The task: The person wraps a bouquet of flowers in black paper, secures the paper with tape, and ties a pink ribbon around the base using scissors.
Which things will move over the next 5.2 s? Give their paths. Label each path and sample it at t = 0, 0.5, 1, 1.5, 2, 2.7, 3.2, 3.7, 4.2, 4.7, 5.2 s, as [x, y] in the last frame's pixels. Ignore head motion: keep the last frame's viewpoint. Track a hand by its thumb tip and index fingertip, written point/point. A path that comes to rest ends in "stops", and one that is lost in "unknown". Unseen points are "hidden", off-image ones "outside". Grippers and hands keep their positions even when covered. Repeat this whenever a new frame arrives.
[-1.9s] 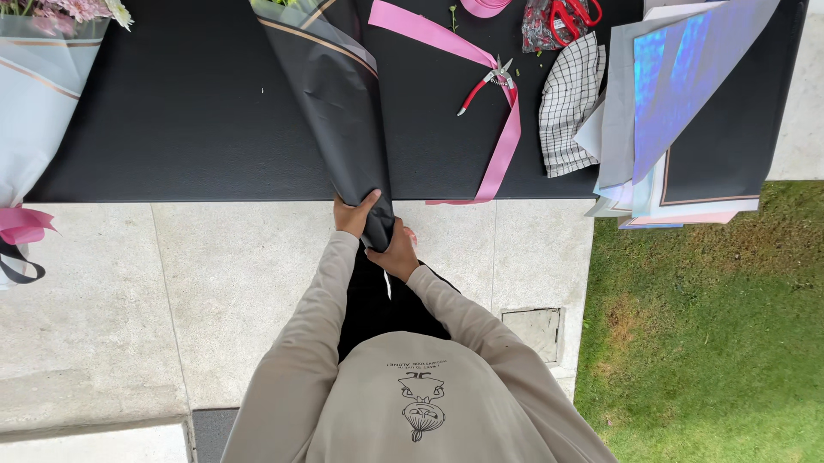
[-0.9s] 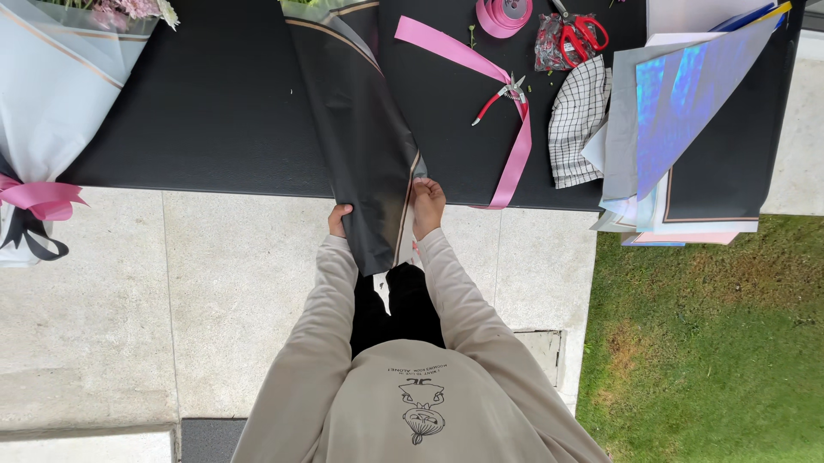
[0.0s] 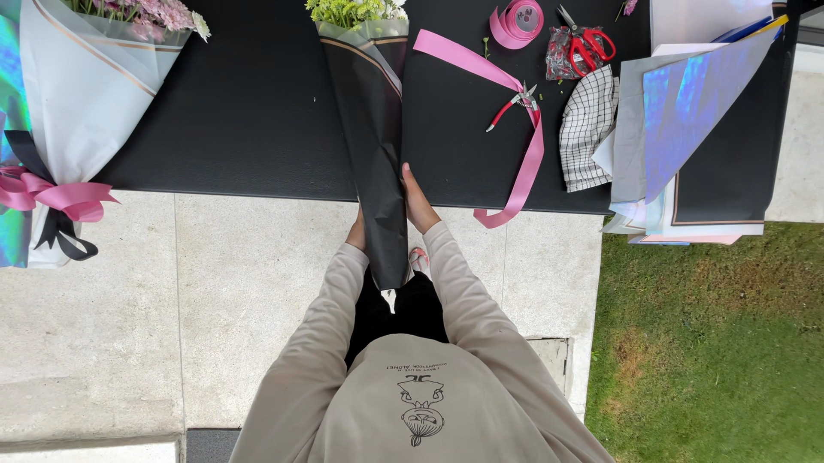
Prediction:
bouquet wrapped in black paper: [371, 129] [372, 127] [373, 125] [379, 122] [383, 121] [377, 122] [371, 128] [372, 140] [383, 145] stops
left hand: [360, 189]/[392, 208] [369, 170]/[374, 171] [358, 142]/[363, 142] [311, 66]/[310, 64] [369, 42]/[354, 43] [370, 45]/[347, 37] [391, 181]/[345, 169] [386, 198]/[380, 211] [389, 64]/[406, 52] [412, 116]/[397, 111] [428, 81]/[425, 59]
right hand: [397, 158]/[379, 170] [383, 198]/[395, 181] [380, 245]/[388, 228] [412, 246]/[415, 229] [419, 246]/[420, 224] [418, 247]/[420, 223] [409, 247]/[413, 232] [382, 274]/[387, 254] [394, 268]/[398, 255] [395, 266]/[398, 251] [390, 265]/[393, 256]

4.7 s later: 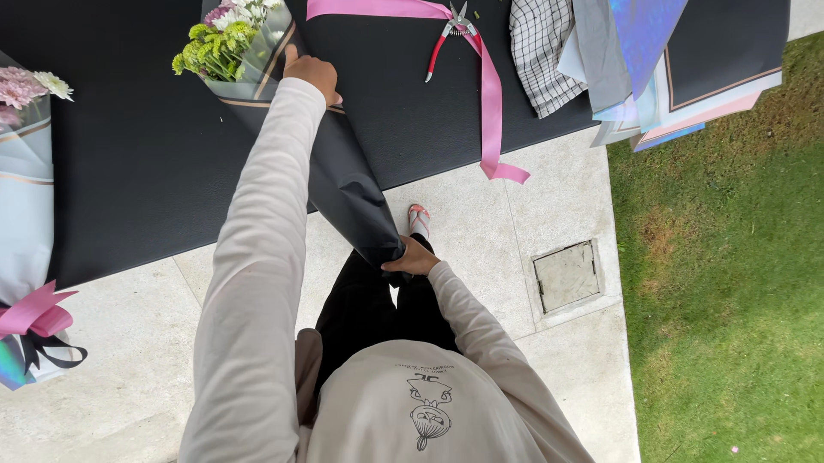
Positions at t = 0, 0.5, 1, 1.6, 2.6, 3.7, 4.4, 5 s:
bouquet wrapped in black paper: [315, 141] [317, 148] [318, 163] stops
cut length of pink ribbon: [471, 31] [471, 31] [471, 31] [490, 52] [591, 140] [403, 274] [483, 214] [412, 241]
left hand: [340, 98]/[321, 100] [335, 61]/[319, 38] [383, 182]/[356, 160] [449, 156]/[440, 140] [584, 150]/[601, 92] [367, 288]/[380, 282] [320, 247]/[324, 238] [343, 233]/[345, 232]
right hand: [380, 267]/[380, 246] [376, 265]/[378, 252] [409, 242]/[410, 223] [527, 91]/[517, 92] [632, 142]/[637, 190] [421, 309]/[411, 261] [479, 215]/[482, 211] [378, 234]/[376, 234]

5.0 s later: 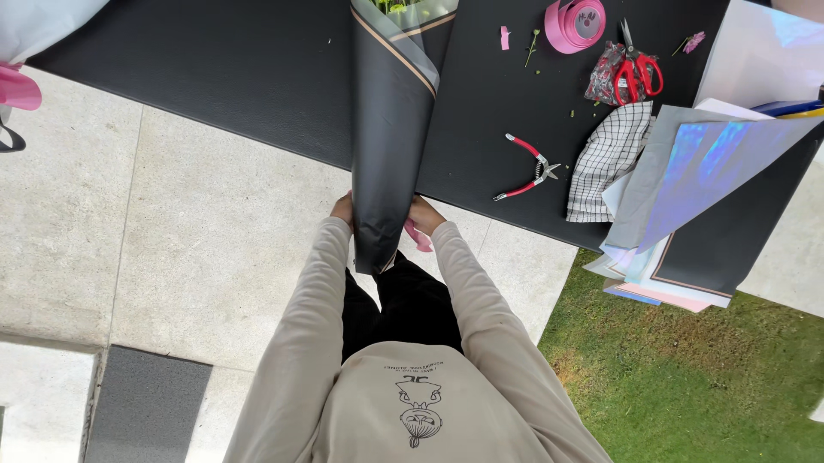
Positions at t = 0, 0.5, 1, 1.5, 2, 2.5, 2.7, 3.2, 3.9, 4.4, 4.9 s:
cut length of pink ribbon: [416, 233] [417, 206] [363, 176] [403, 179] [464, 206] [431, 199] [438, 200] [444, 191] [445, 201] [438, 195] [437, 203]
left hand: [362, 186]/[363, 187] [321, 171]/[317, 172] [317, 136]/[316, 131] [301, 128]/[308, 128] [369, 167]/[361, 173] [407, 180]/[397, 178] [402, 178]/[393, 176] [423, 182]/[406, 196] [439, 197]/[447, 199] [422, 162]/[423, 169] [405, 151]/[414, 164]
right hand: [394, 206]/[392, 205] [434, 206]/[435, 211] [468, 214]/[474, 207] [533, 182]/[530, 181] [470, 179]/[483, 176] [443, 169]/[445, 161] [467, 169]/[461, 153] [469, 179]/[477, 159] [440, 173]/[440, 171] [448, 170]/[435, 169] [456, 172]/[441, 164]

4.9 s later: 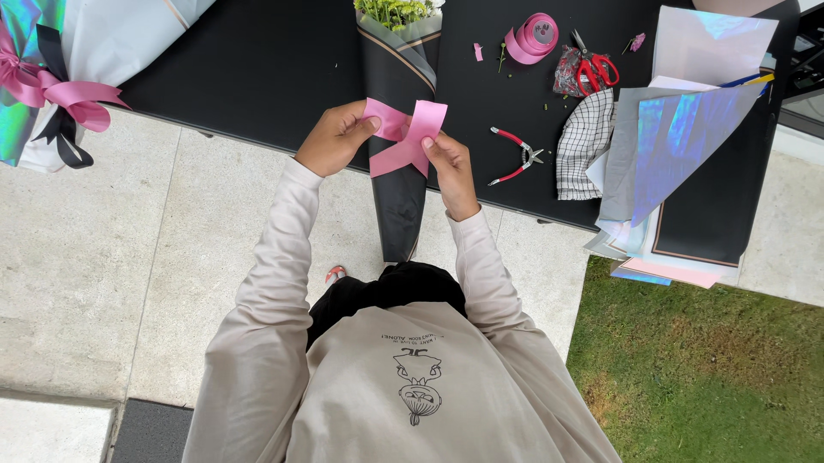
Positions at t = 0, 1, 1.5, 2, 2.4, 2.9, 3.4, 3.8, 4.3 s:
bouquet wrapped in black paper: [398, 113] [398, 113] [398, 113] [398, 113] [398, 113] [398, 113] [398, 113] [362, 116] [368, 116]
cut length of pink ribbon: [406, 139] [402, 147] [411, 141] [404, 147] [408, 150] [402, 157] [373, 182] [362, 187] [362, 192]
left hand: [381, 115]/[389, 125] [398, 126]/[392, 149] [409, 155]/[392, 153] [403, 136]/[395, 130] [405, 134]/[400, 132] [373, 128]/[362, 129] [286, 138]/[284, 148] [250, 152]/[250, 157] [350, 184]/[351, 160]
right hand: [426, 138]/[413, 133] [417, 134]/[406, 146] [424, 121]/[436, 124] [416, 163]/[413, 158] [405, 152]/[413, 141] [439, 179]/[439, 176] [459, 223]/[461, 220] [475, 224]/[474, 221] [421, 194]/[413, 187]

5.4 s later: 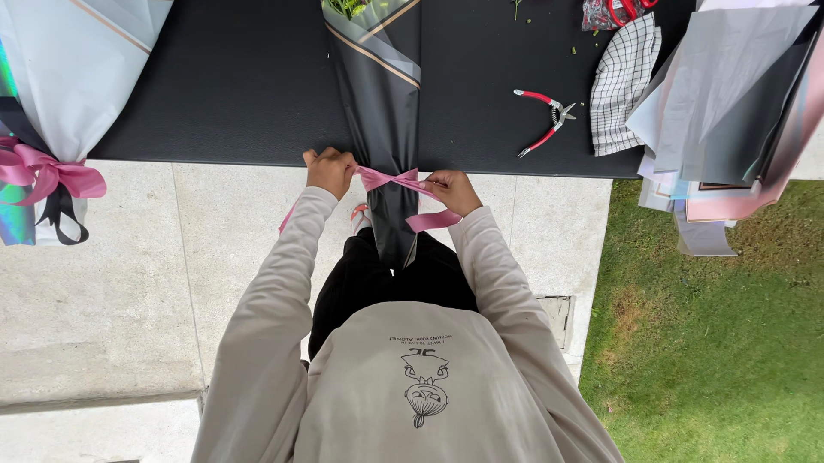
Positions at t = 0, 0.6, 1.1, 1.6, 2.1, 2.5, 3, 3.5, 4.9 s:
left hand: [355, 168]/[351, 168] [329, 166]/[329, 161] [369, 166]/[367, 164] [353, 166]/[353, 167] [353, 170]/[352, 167] [342, 170]/[341, 168] [345, 168]/[343, 167] [345, 173]/[344, 171] [390, 161]/[393, 154]
right hand: [423, 184]/[421, 184] [441, 180]/[442, 176] [411, 178]/[409, 175] [426, 180]/[430, 183] [423, 186]/[431, 189] [426, 185]/[437, 191] [431, 187]/[445, 195] [446, 179]/[451, 188] [392, 159]/[389, 152]

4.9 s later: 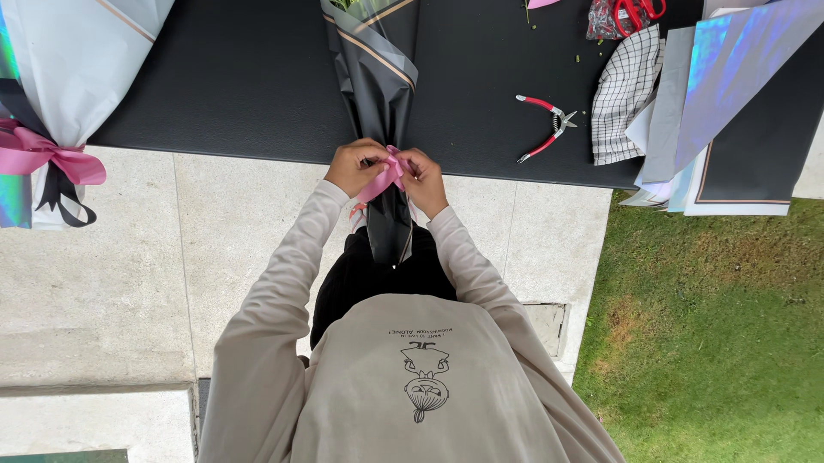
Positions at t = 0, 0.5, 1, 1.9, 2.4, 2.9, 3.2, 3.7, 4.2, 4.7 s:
left hand: [390, 165]/[394, 158] [380, 148]/[391, 151] [401, 187]/[385, 175] [389, 170]/[386, 165] [382, 166]/[379, 162] [385, 162]/[379, 159] [383, 156]/[377, 156] [383, 157]/[375, 161] [368, 166]/[351, 173] [353, 185]/[342, 192]
right hand: [392, 163]/[389, 156] [395, 169]/[391, 172] [404, 156]/[405, 155] [399, 184]/[395, 179] [392, 175]/[387, 170] [396, 166]/[393, 165] [385, 179]/[380, 166] [394, 164]/[394, 163] [417, 166]/[418, 171] [432, 165]/[433, 169]

